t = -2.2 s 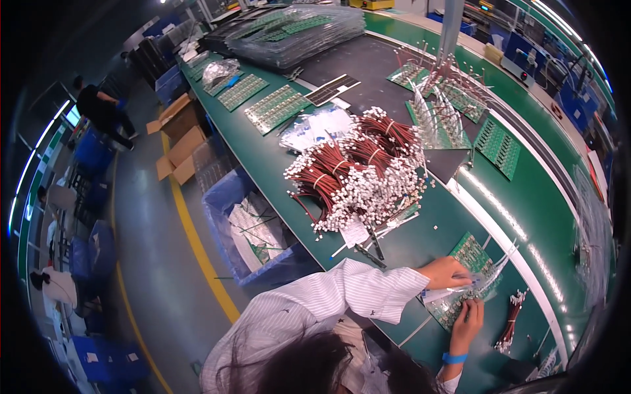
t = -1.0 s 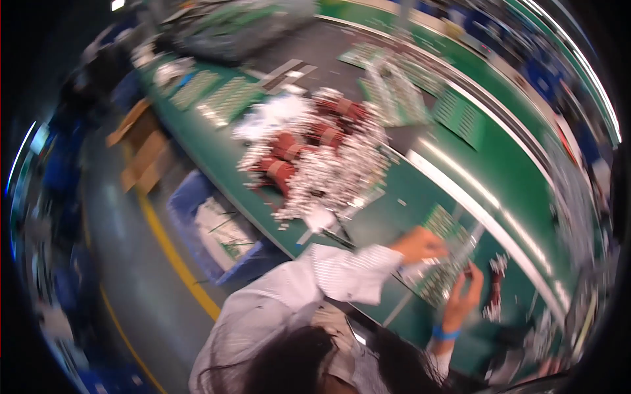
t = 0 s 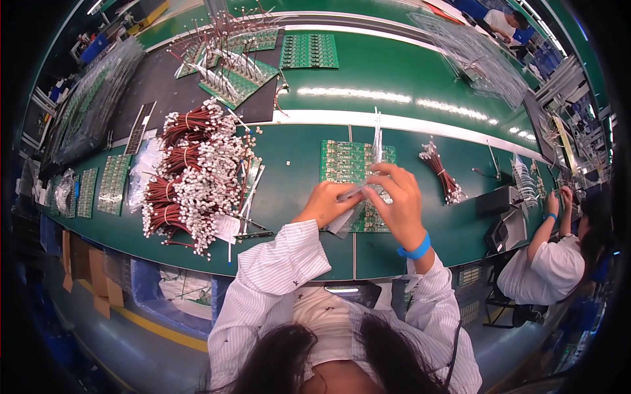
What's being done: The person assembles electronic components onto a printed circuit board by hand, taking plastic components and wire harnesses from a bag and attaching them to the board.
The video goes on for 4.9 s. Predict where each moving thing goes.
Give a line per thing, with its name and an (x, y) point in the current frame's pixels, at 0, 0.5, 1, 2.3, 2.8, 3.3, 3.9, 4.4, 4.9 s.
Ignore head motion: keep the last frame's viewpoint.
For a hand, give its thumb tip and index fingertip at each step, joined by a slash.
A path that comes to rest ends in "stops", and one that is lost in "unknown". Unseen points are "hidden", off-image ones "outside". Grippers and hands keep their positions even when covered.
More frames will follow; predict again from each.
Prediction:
single white flat ribbon cable: hidden (381, 184) (383, 191) (400, 204) (408, 187) (396, 188) (396, 191) (396, 190) (389, 194)
right hand: (371, 190)/(375, 182) (401, 190)/(403, 184) (396, 202)/(396, 197) (394, 203)/(396, 198) (383, 209)/(386, 205) (379, 211)/(381, 209) stops

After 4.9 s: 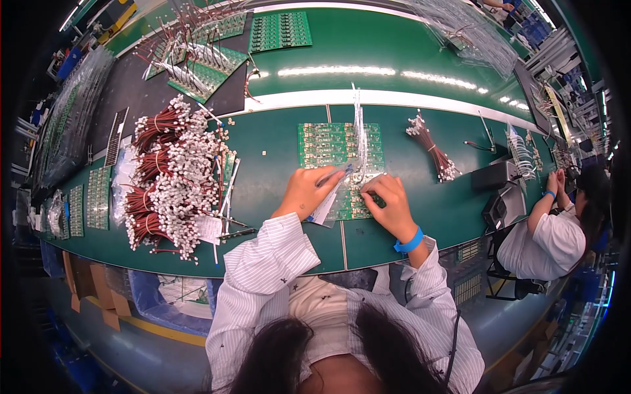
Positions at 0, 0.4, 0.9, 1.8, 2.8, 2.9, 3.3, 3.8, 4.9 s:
single white flat ribbon cable: (375, 178) (371, 171) (374, 169) (361, 181) (398, 230) (387, 207) (387, 207) (387, 207) hidden
black smartphone: (351, 279) (351, 279) (351, 279) (351, 279) hidden hidden hidden (345, 297) (420, 193)
left hand: (341, 177)/(338, 174) (342, 178)/(339, 173) (340, 185)/(344, 176) (342, 183)/(343, 175) (331, 172)/(322, 171) (331, 170)/(324, 170) (327, 171)/(317, 173) (338, 175)/(332, 172) (345, 175)/(338, 172)
right hand: (367, 195)/(368, 194) (366, 197)/(368, 194) (366, 195)/(369, 194) (364, 196)/(365, 192) (338, 268)/(342, 261) (326, 286)/(326, 275) (329, 279)/(335, 273) (347, 303)/(346, 289) (394, 167)/(396, 162)

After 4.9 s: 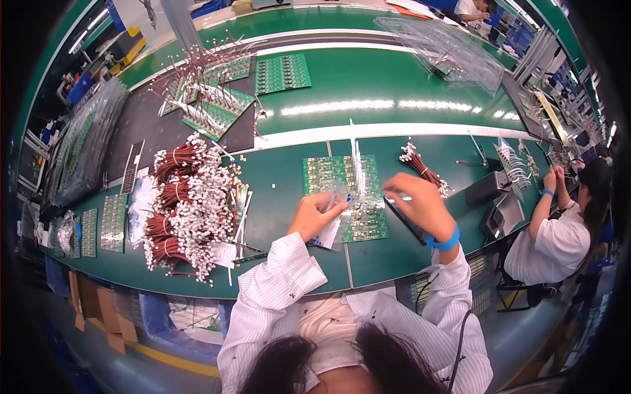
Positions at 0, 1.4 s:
left hand: (346, 205)/(339, 203) (334, 213)/(331, 208)
right hand: (390, 194)/(392, 189) (346, 202)/(337, 200)

